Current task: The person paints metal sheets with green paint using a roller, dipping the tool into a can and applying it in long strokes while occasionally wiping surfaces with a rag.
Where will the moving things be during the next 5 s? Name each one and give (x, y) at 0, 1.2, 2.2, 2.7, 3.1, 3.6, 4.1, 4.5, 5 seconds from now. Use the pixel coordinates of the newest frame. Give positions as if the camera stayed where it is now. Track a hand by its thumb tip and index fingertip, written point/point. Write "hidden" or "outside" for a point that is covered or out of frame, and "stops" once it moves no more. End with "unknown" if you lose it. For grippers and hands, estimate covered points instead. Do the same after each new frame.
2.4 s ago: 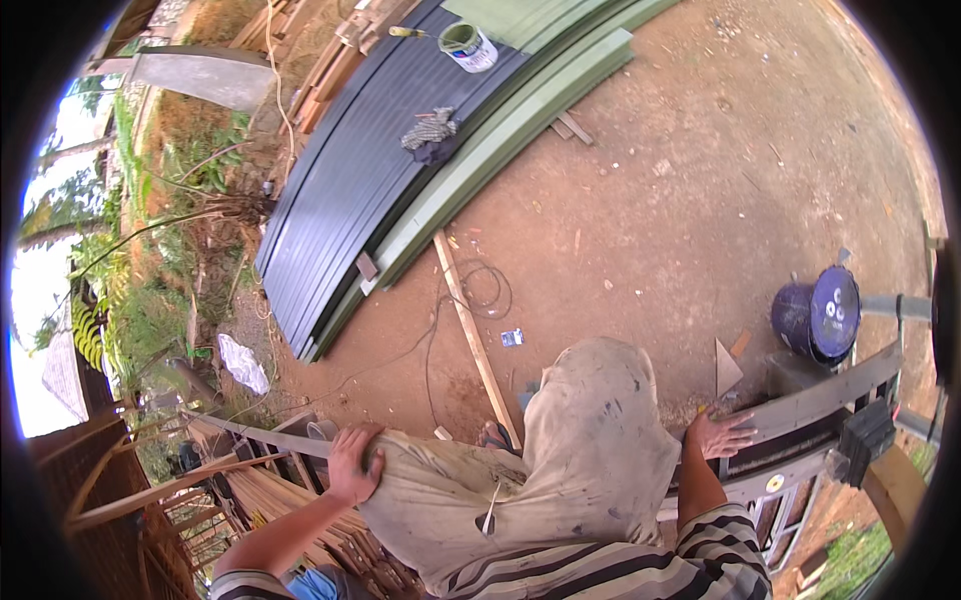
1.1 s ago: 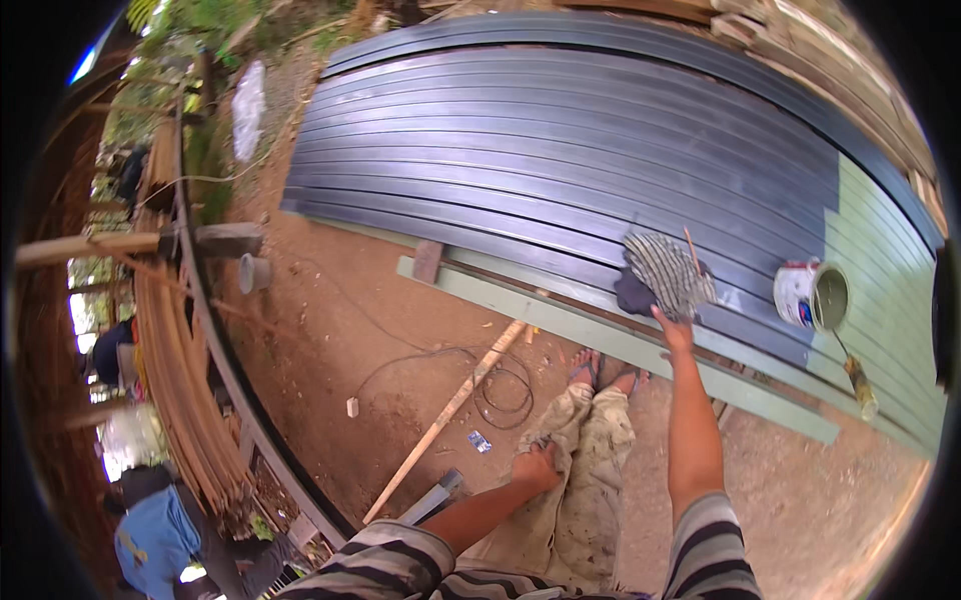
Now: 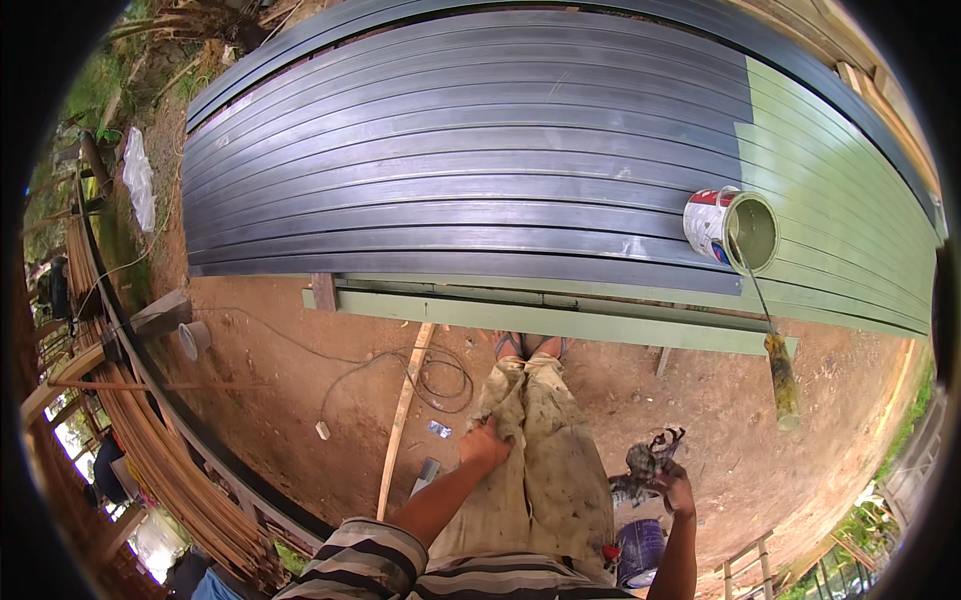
checkered dark rag: (649, 462) hidden (289, 304) (311, 313) (322, 318) hidden (225, 312) (123, 351) (209, 279)
left hand: (512, 440)/(491, 421) (452, 436)/(426, 413) (424, 430)/(406, 417) (420, 427)/(401, 412) (416, 428)/(397, 418) (378, 430)/(360, 415) (343, 413)/(339, 404) (346, 421)/(343, 411) (328, 419)/(333, 415)

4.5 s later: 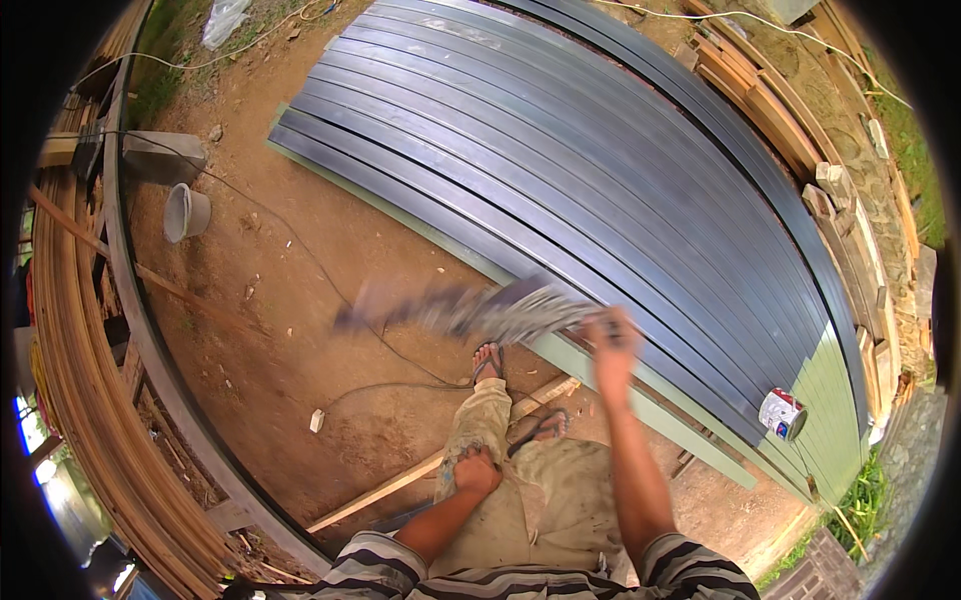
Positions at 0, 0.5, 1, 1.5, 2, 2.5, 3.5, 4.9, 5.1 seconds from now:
checkered dark rag: (473, 310) (636, 302) (511, 325) (684, 198) (278, 228) (647, 54) outside (477, 548) (557, 471)
left hand: (495, 466)/(482, 451) (462, 456)/(450, 446) (433, 400)/(424, 375) (351, 336)/(344, 320) (342, 332)/(336, 325) (331, 320)/(328, 313) (334, 303)/(331, 299) (401, 351)/(402, 330) (545, 458)/(528, 434)
right hand: (586, 339)/(588, 335) (580, 358)/(584, 357) (626, 392)/(632, 382) (566, 185)/(577, 183) (307, 226)/(299, 216) (484, 108)/(489, 104) (422, 50)/(427, 49) (492, 549)/(501, 545) (525, 519)/(535, 512)

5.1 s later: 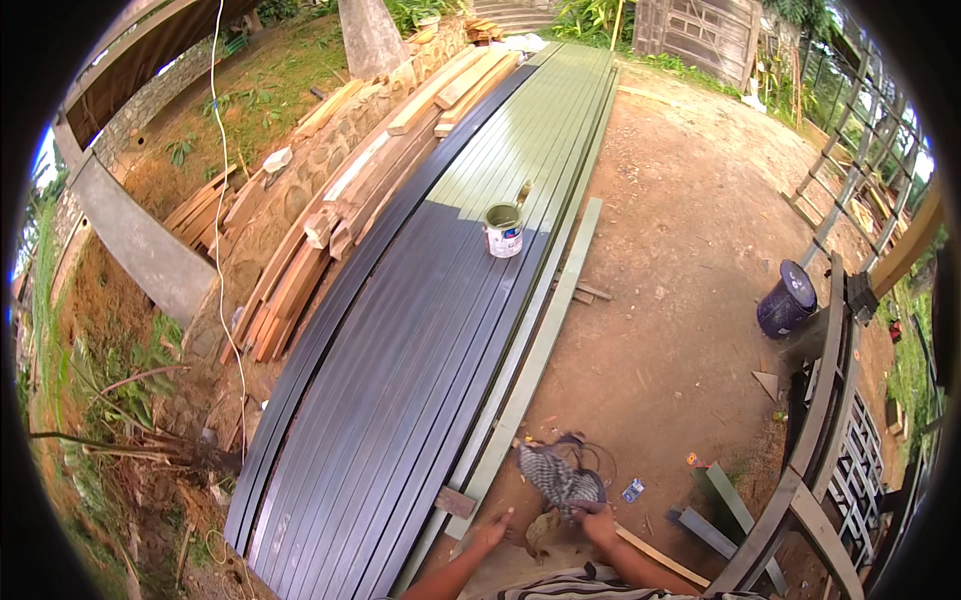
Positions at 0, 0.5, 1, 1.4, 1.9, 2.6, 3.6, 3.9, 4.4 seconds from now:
checkered dark rag: (560, 477) (443, 420) (392, 437) stops
can of green paint: (505, 231) (505, 231) (505, 231) (505, 231) (505, 231) (503, 233) (438, 344) stops
small paint roller: (520, 201) (520, 201) (520, 201) (520, 207) (525, 210) (531, 205) (467, 279) (476, 276) (487, 281)
left hand: (513, 512)/(512, 516) (415, 407)/(421, 402) (419, 417)/(424, 420) (495, 465)/(498, 469) (540, 471)/(542, 476) (588, 368)/(587, 382) (650, 379)/(650, 389) (654, 382)/(654, 392) (603, 366)/(602, 377)
right hand: (575, 514)/(571, 505) (621, 416)/(615, 412) (600, 245)/(593, 236) (535, 193)/(533, 192) (540, 194)/(542, 198) (548, 183)/(551, 190) (480, 241)/(483, 247) (508, 232)/(501, 239) (526, 238)/(515, 242)

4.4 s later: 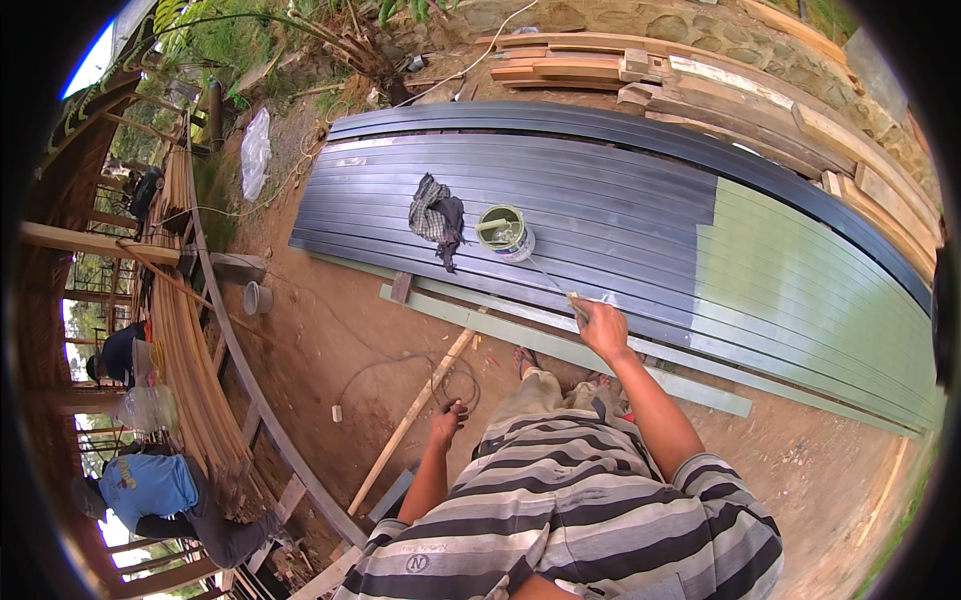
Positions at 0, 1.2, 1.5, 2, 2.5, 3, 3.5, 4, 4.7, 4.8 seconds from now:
small paint roller: (545, 274) (674, 357) (684, 291) (696, 203) (691, 243) (666, 365) (661, 392) (691, 303) (714, 192) (717, 198)
left hand: (459, 402)/(460, 401) (464, 407)/(464, 407) (460, 410)/(460, 409) (446, 478)/(442, 479) (454, 436)/(451, 430) (428, 433)/(431, 433) (417, 448)/(418, 447) (447, 430)/(448, 427) (452, 502)/(446, 499) (450, 498)/(445, 494)
right hand: (582, 317)/(578, 303) (674, 413)/(680, 390) (685, 330)/(686, 317) (704, 233)/(700, 224) (699, 288)/(698, 273) (663, 429)/(668, 411) (653, 462)/(660, 441) (686, 355)/(691, 340) (722, 218)/(721, 209) (725, 226)/(724, 218)

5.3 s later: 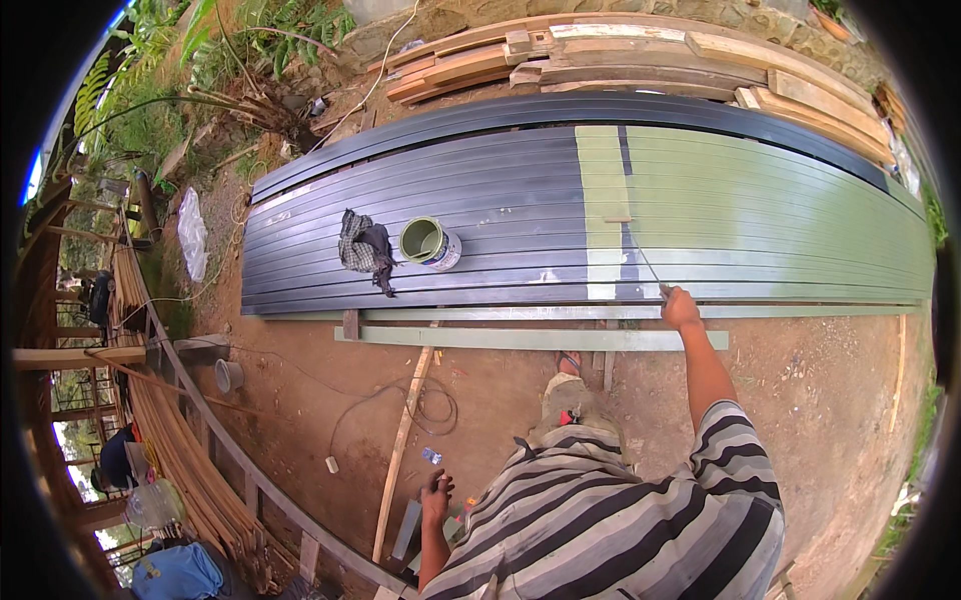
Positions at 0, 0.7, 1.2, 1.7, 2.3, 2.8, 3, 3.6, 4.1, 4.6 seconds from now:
small paint roller: (647, 262) (660, 351) (650, 203) (643, 137) (673, 268) (671, 376) (667, 360) (662, 350) (640, 349) (626, 340)
left hand: (445, 477)/(443, 471) (449, 504)/(450, 500) (457, 450)/(454, 446) (467, 475)/(462, 474) (466, 465)/(464, 460) (455, 511)/(455, 508) (457, 518)/(458, 514) (460, 484)/(461, 479) (464, 486)/(465, 483) (472, 496)/(473, 491)
right hand: (667, 299)/(666, 291) (672, 405)/(673, 385) (668, 240)/(665, 232) (659, 156)/(654, 152) (692, 306)/(685, 298) (684, 423)/(684, 404) (680, 411)/(680, 393) (677, 399)/(676, 381) (652, 396)/(651, 382) (637, 387)/(637, 375)

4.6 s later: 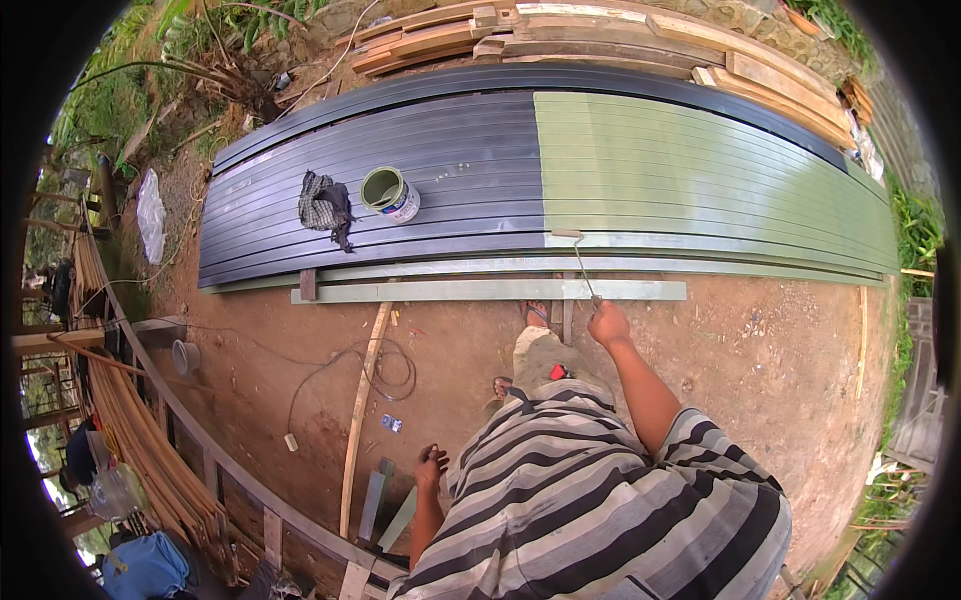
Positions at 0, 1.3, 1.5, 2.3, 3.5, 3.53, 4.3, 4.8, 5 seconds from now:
small paint roller: (584, 271) (637, 276) (655, 256) (563, 211) (613, 229) (607, 227) (517, 223) (459, 225) (521, 225)
left hand: (436, 447)/(436, 444) (421, 451)/(423, 451) (412, 435)/(413, 435) (443, 418)/(441, 418) (474, 434)/(476, 434) (478, 434)/(480, 435) (470, 433)/(471, 433) (469, 446)/(473, 447) (467, 425)/(470, 425)
right hand: (600, 317)/(598, 307) (672, 311)/(668, 296) (703, 276)/(694, 265) (620, 208)/(604, 209) (675, 220)/(658, 218) (673, 221)/(655, 218) (568, 208)/(556, 211) (502, 208)/(502, 215) (572, 204)/(567, 210)

